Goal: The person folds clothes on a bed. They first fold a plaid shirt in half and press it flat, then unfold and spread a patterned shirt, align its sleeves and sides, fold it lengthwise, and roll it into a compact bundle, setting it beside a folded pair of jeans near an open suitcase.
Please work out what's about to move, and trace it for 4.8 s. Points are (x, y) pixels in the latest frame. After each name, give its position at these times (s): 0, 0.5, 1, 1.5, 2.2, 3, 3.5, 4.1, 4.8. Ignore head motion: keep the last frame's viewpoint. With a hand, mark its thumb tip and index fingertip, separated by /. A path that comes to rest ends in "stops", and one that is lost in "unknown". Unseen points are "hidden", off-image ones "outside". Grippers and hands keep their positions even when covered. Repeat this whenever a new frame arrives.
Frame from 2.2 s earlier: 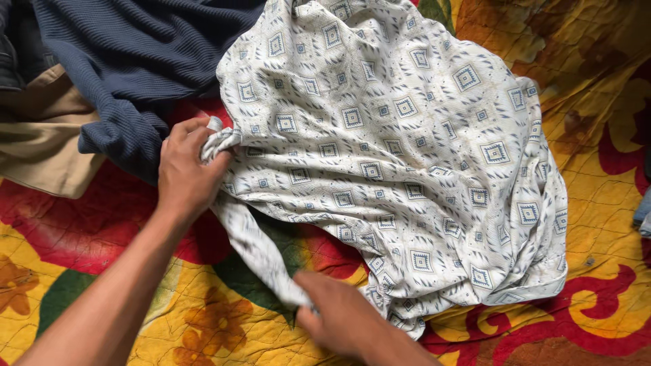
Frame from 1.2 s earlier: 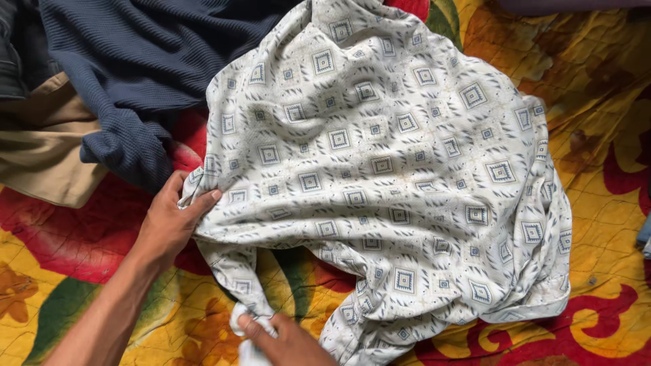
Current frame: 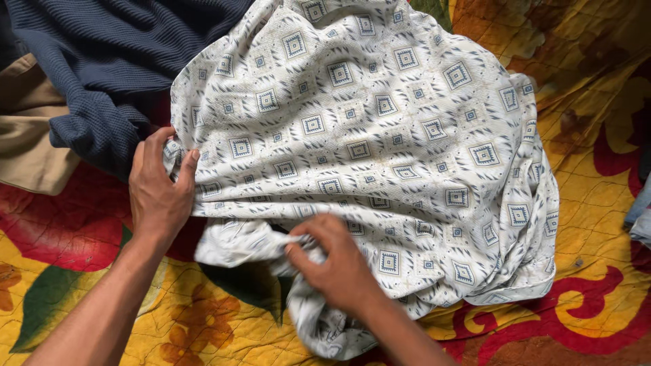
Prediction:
white diamond-patterned shirt: (364, 163) (361, 159) (353, 162) (356, 169) (354, 159) (348, 173) (349, 176) (349, 174) (349, 163)
left hand: (195, 153)/(170, 130) (199, 170)/(177, 153) (206, 187)/(189, 158) (305, 259)/(303, 197) (310, 271)/(316, 245) (278, 254)/(293, 236) (201, 224)/(220, 208) (145, 191)/(159, 176) (187, 206)/(194, 177)
right hand: (289, 247)/(294, 237) (327, 231)/(334, 235) (348, 199)/(338, 202) (396, 187)/(420, 157) (340, 293)/(345, 265) (330, 332)/(343, 293) (371, 354)/(363, 322) (390, 365)/(386, 335) (346, 228)/(346, 178)

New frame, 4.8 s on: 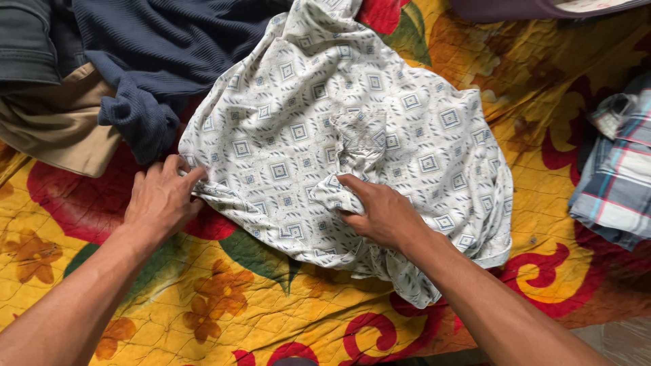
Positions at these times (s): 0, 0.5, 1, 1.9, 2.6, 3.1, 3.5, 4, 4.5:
white diamond-patterned shirt: (344, 163) (339, 162) (334, 158) (335, 163) (351, 160) (345, 156) (343, 156) (341, 153) (335, 149)
left hand: (197, 201)/(204, 175) (192, 198)/(201, 183) (183, 195)/(193, 174) (174, 190)/(186, 173) (231, 139)/(226, 100) (318, 205)/(310, 168) (326, 221)/(320, 176) (324, 220)/(320, 177) (313, 218)/(310, 175)
right hand: (341, 218)/(342, 175) (366, 285)/(393, 241) (386, 272)/(380, 236) (384, 279)/(381, 268) (410, 250)/(402, 234) (415, 201)/(401, 198) (449, 196)/(420, 208) (445, 168)/(413, 167) (364, 194)/(354, 189)

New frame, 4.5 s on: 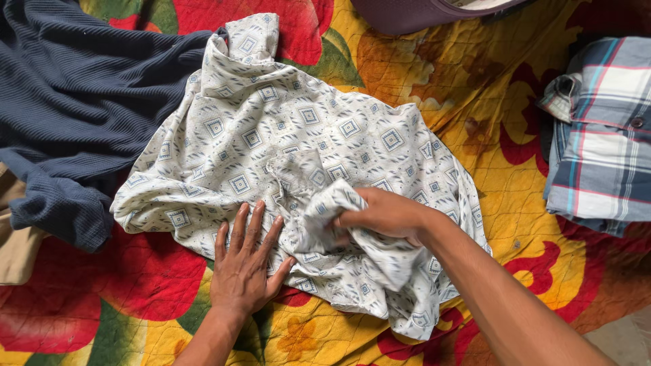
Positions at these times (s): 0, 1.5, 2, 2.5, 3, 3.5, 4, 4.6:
left hand: (293, 260)/(280, 216) (146, 184)/(190, 163) (159, 167)/(123, 178) (238, 205)/(208, 172) (273, 229)/(257, 188) (222, 221)/(203, 170) (179, 193)/(148, 160) (200, 179)/(180, 155)
right hand: (337, 225)/(329, 220) (293, 256)/(294, 243) (307, 261)/(291, 212) (319, 267)/(304, 221) (306, 275)/(303, 226) (321, 276)/(316, 231) (329, 280)/(321, 235) (333, 285)/(324, 239)

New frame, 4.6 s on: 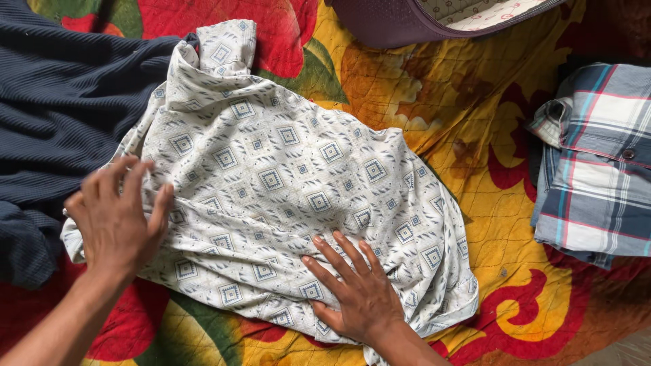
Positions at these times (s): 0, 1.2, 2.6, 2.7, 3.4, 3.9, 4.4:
white diamond-patterned shirt: (280, 203) (280, 203) (282, 206) (281, 208) (280, 209) (278, 229) (273, 227)
navy ribbed sweater: (56, 117) hidden (86, 137) stops
right hand: (314, 305)/(305, 258) (313, 315)/(307, 271) (300, 294)/(304, 256) (300, 292)/(304, 254) (390, 164)/(424, 134) (418, 206)/(421, 197) (415, 260)/(386, 233)

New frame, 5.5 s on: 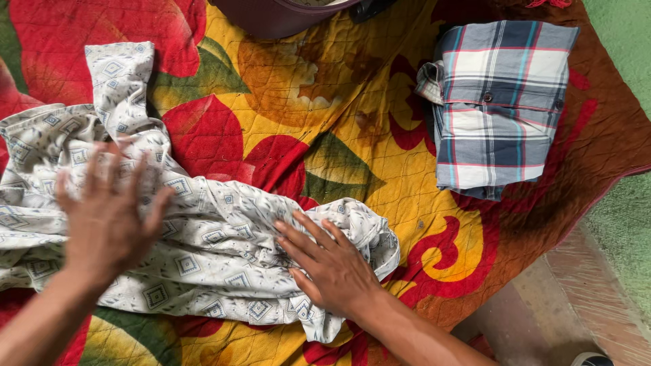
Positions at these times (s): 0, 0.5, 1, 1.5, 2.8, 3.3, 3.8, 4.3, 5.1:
white diamond-patterned shirt: (193, 234) (199, 242) (194, 236) (198, 242) (214, 235) (223, 237) (203, 239) (188, 224) (186, 230)
left hand: (169, 191)/(142, 149) (205, 220)/(179, 173) (138, 204)/(103, 168) (141, 205)/(101, 174) (133, 46)/(120, 41) (85, 2)/(97, 2) (235, 138)/(237, 124) (278, 186)/(245, 145) (256, 245)/(258, 210)
right hand: (294, 276)/(283, 240) (281, 250)/(277, 208) (309, 252)/(300, 219) (318, 252)/(314, 219) (331, 262)/(326, 228) (318, 251)/(333, 205) (260, 105)/(243, 115) (305, 86)/(297, 78) (397, 81)/(354, 76)

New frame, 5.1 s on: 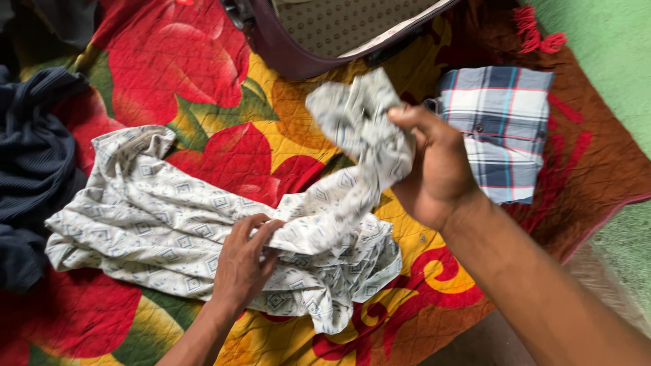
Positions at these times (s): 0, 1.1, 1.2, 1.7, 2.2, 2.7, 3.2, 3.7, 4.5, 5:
white diamond-patterned shirt: (219, 229) (215, 239) (215, 237) (200, 236) (206, 235) (214, 236) (218, 240) (222, 243) (243, 254) (255, 248)
left hand: (274, 252)/(278, 220) (342, 270)/(327, 228) (342, 269)/(326, 229) (332, 275)/(315, 247) (311, 274)/(309, 233) (306, 255)/(301, 222) (323, 266)/(316, 229) (314, 274)/(308, 237) (167, 177)/(138, 149) (151, 199)/(138, 176)
right hand: (395, 111)/(362, 107) (382, 194)/(356, 184) (386, 198)/(359, 189) (352, 212)/(334, 203) (320, 233)/(314, 230) (316, 255)/(323, 233) (328, 285)/(326, 244) (335, 289)/(334, 249) (351, 296)/(352, 257) (363, 287)/(365, 250)

